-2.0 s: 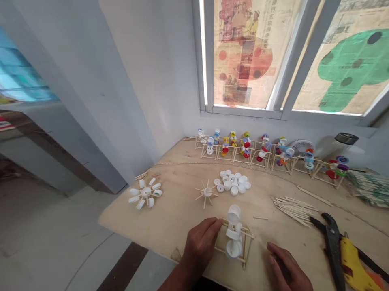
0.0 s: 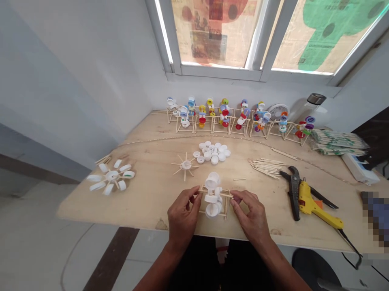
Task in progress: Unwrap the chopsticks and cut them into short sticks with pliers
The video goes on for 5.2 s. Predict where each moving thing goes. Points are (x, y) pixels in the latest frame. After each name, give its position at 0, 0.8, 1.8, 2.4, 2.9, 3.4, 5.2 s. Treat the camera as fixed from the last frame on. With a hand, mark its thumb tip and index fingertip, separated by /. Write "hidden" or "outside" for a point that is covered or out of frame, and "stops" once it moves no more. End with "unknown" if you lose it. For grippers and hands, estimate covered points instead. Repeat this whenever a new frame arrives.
white bottle-cap wheel on a stick frame: (213, 196) (215, 196) (215, 197) (197, 192) (158, 152) (140, 120) hidden
left hand: (201, 196)/(201, 188) (201, 197)/(202, 189) (197, 203)/(202, 198) (175, 199)/(180, 194) (132, 158)/(143, 157) (124, 129)/(131, 130) unknown
right hand: (234, 201)/(229, 193) (235, 201)/(230, 196) (231, 204)/(230, 196) (214, 196)/(214, 189) (172, 152)/(174, 151) (154, 121)/(154, 122) (162, 120)/(159, 113)

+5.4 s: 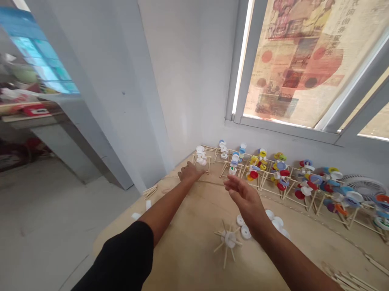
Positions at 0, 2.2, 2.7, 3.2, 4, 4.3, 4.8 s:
white bottle-cap wheel on a stick frame: (202, 158) (206, 149) stops
left hand: (205, 172)/(192, 165) (205, 159)/(195, 151) (273, 238)/(276, 211) unknown

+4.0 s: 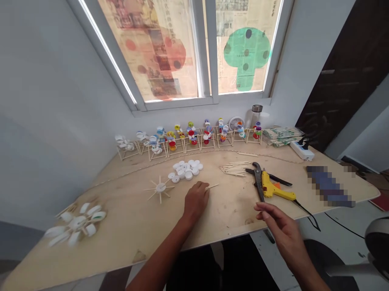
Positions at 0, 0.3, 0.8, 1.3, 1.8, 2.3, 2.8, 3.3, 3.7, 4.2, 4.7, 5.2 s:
left hand: (207, 191)/(210, 187) (210, 186)/(212, 186) (209, 184)/(211, 187) (206, 181)/(207, 183) (206, 182)/(210, 182) (206, 183)/(211, 181) stops
right hand: (264, 212)/(258, 205) (246, 217)/(240, 213) (236, 211)/(229, 210) (263, 161)/(258, 159) (270, 150)/(267, 151) (240, 158)/(238, 157) (225, 182)/(222, 181) (218, 197)/(216, 194) (216, 187)/(212, 182) (219, 185)/(216, 187) (237, 170)/(236, 173) (234, 164)/(233, 166)

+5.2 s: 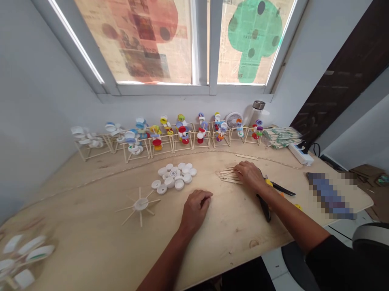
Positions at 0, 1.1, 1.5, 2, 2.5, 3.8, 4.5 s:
single short wooden stick: (211, 197) (211, 195) (211, 195) (212, 195) hidden (225, 169) (225, 168)
pile of cut wooden sticks: (231, 175) (233, 175) (233, 175) (235, 173) (240, 173) stops
left hand: (208, 199)/(213, 199) (209, 199)/(213, 198) (209, 199)/(213, 198) (211, 196)/(215, 195) (232, 178)/(232, 181) (225, 172)/(226, 171) (225, 171)/(226, 171)
right hand: (235, 172)/(234, 173) (237, 163)/(237, 165) (236, 163)/(236, 166) (249, 176)/(250, 181) (246, 198)/(246, 201) (239, 191)/(237, 190) (237, 187)/(234, 186)

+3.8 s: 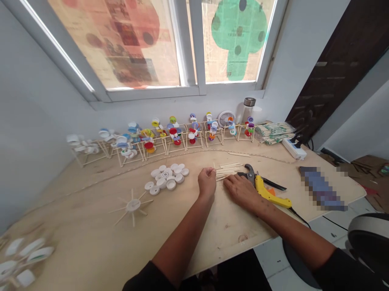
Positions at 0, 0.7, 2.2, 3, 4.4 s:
single short wooden stick: (215, 167) (214, 167) (211, 167) (215, 171) (99, 253)
left hand: (215, 171)/(215, 170) (215, 170)/(215, 169) (214, 170)/(213, 172) (219, 175)/(217, 176) (104, 266)/(104, 253)
right hand: (229, 188)/(227, 187) (227, 185)/(225, 184) (234, 182)/(231, 180) (231, 186)/(228, 185) (227, 199)/(226, 202)

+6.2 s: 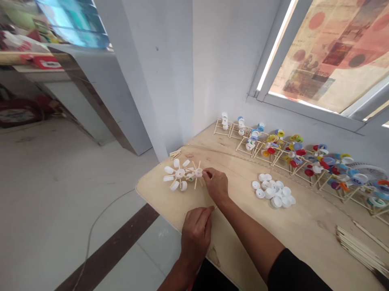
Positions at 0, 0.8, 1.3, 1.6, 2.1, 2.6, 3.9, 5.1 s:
single short wooden stick: (213, 208) (219, 206) (254, 185) (285, 191) (348, 232) hidden hidden hidden
bottle-cap hub with bare stick spokes: (198, 172) (190, 170) stops
left hand: (209, 218)/(216, 209) (214, 213)/(217, 208) (252, 190)/(252, 185) (283, 196)/(283, 192) (342, 231)/(344, 233) (330, 226)/(329, 225) (341, 231)/(336, 233) (348, 239)/(342, 241)
right hand: (204, 172)/(201, 172) (263, 212)/(253, 213) outside outside outside outside outside outside

